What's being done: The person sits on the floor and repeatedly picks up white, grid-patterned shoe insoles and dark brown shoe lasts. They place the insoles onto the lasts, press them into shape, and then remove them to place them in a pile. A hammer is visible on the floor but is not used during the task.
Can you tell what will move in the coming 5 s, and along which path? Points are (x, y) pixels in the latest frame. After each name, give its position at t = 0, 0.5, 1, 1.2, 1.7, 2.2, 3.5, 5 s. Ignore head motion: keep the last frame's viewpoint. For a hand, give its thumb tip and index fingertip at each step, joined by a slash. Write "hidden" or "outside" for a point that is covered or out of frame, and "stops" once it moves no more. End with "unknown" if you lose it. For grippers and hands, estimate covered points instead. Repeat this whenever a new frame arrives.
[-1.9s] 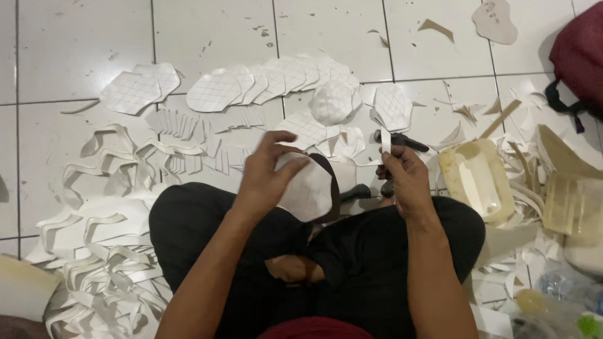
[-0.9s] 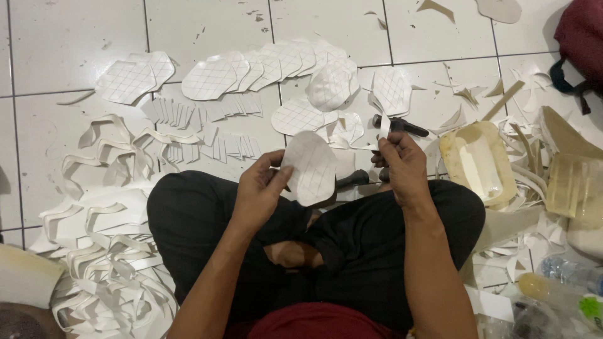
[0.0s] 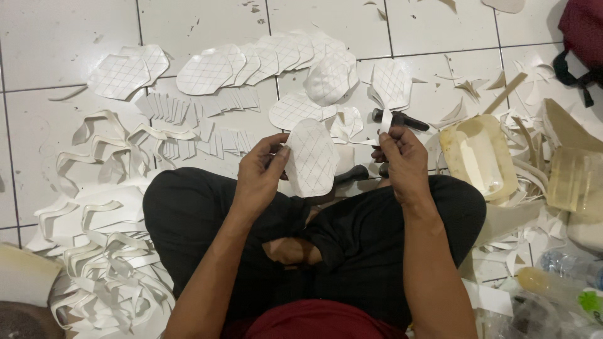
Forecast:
curved white trim strip: (383, 131) (391, 129) (364, 194) (318, 217) (319, 209) (322, 198) stops
left hand: (285, 149)/(289, 139) (290, 159)/(287, 149) (296, 194)/(300, 182) (309, 218)/(314, 207) (307, 213)/(302, 200) (308, 198)/(304, 202) (307, 195)/(304, 200) (320, 206)/(323, 198)
right hand: (383, 137)/(382, 135) (387, 138)/(389, 135) (370, 196)/(376, 184) (332, 219)/(332, 213) (334, 207)/(334, 207) (334, 194)/(336, 189) (331, 193)/(337, 187) (333, 200)/(336, 194)

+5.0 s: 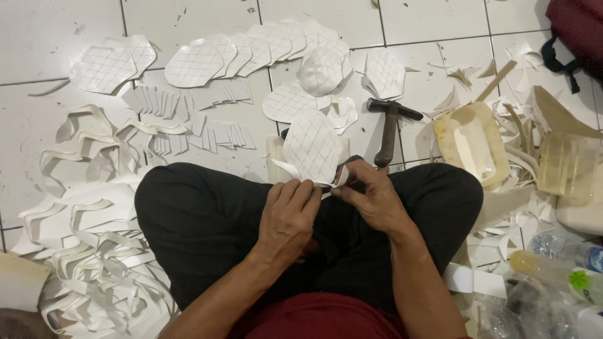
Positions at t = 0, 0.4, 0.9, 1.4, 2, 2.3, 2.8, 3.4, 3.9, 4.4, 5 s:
left hand: (318, 195)/(321, 187) (318, 198)/(322, 188) (319, 201)/(327, 186) (322, 203)/(328, 186) (327, 210)/(329, 194) (323, 208)/(329, 201) (322, 211)/(328, 201) (308, 181)/(289, 170) (303, 183)/(300, 179) (302, 183)/(300, 182) (296, 165)/(292, 162)
right hand: (331, 189)/(334, 183) (332, 178)/(339, 178) (333, 172)/(342, 160) (338, 160)/(345, 156) (336, 159)/(343, 153) (337, 153)/(343, 153) (332, 155)/(351, 166) (357, 155)/(360, 145) (314, 202)/(309, 189) (316, 200)/(310, 188) (314, 199)/(306, 186)

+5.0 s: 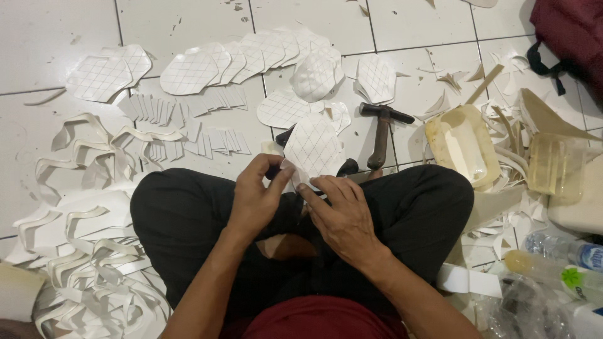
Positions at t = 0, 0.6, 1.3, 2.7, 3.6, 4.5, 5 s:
white grid-patterned insole piece: (314, 150) (314, 150) (314, 150) (314, 171) (324, 178) (314, 184) (325, 176)
curved white trim strip: (304, 182) (304, 182) (303, 182) (313, 208) (318, 206) (311, 210) (320, 209)
left hand: (290, 168)/(286, 165) (281, 159)/(281, 158) (283, 157)/(280, 152) (302, 181)/(297, 185) (316, 201)/(312, 217) (311, 212)/(308, 197) (308, 208)/(300, 216)
right hand: (308, 202)/(299, 188) (308, 201)/(299, 187) (309, 200)/(299, 186) (332, 180)/(345, 194) (317, 206)/(319, 196) (319, 213)/(316, 194) (332, 205)/(334, 210)

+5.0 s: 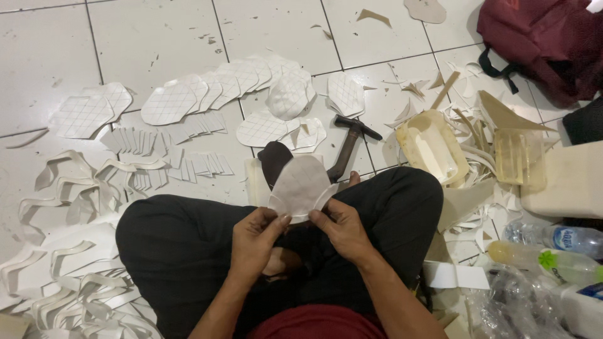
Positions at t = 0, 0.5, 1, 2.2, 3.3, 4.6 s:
white grid-patterned insole piece: (302, 187) (344, 142) (355, 70) (352, 69) (353, 88) (353, 88)
curved white trim strip: (300, 218) (364, 159) hidden hidden hidden hidden
left hand: (288, 219)/(281, 227) (302, 241)/(299, 229) (307, 248)/(287, 250) (319, 236)/(314, 251) (258, 218)/(261, 222) (121, 186)/(125, 175)
right hand: (310, 213)/(313, 218) (356, 167)/(354, 157) (361, 136)/(363, 140) (349, 91)/(353, 85) (317, 164)/(326, 174) (301, 150)/(315, 159)

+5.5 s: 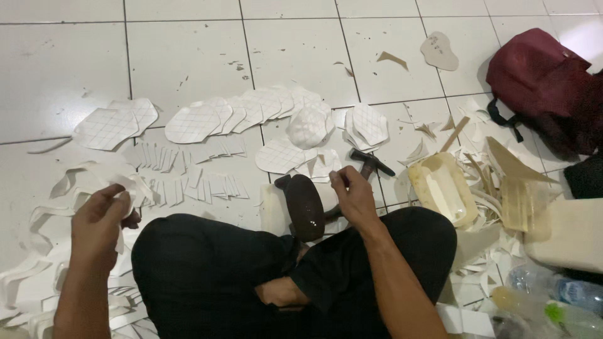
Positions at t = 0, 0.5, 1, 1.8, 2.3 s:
curved white trim strip: (135, 192) (286, 238) (308, 246) (366, 192) (381, 165)
left hand: (127, 196)/(127, 188) (280, 256)/(287, 241) (290, 249)/(279, 235) (276, 259)/(273, 255) (311, 294)/(320, 284)
right hand: (333, 175)/(336, 182) (301, 246)/(296, 225) (321, 233)/(323, 239) (373, 190)/(371, 183) (390, 160)/(394, 161)

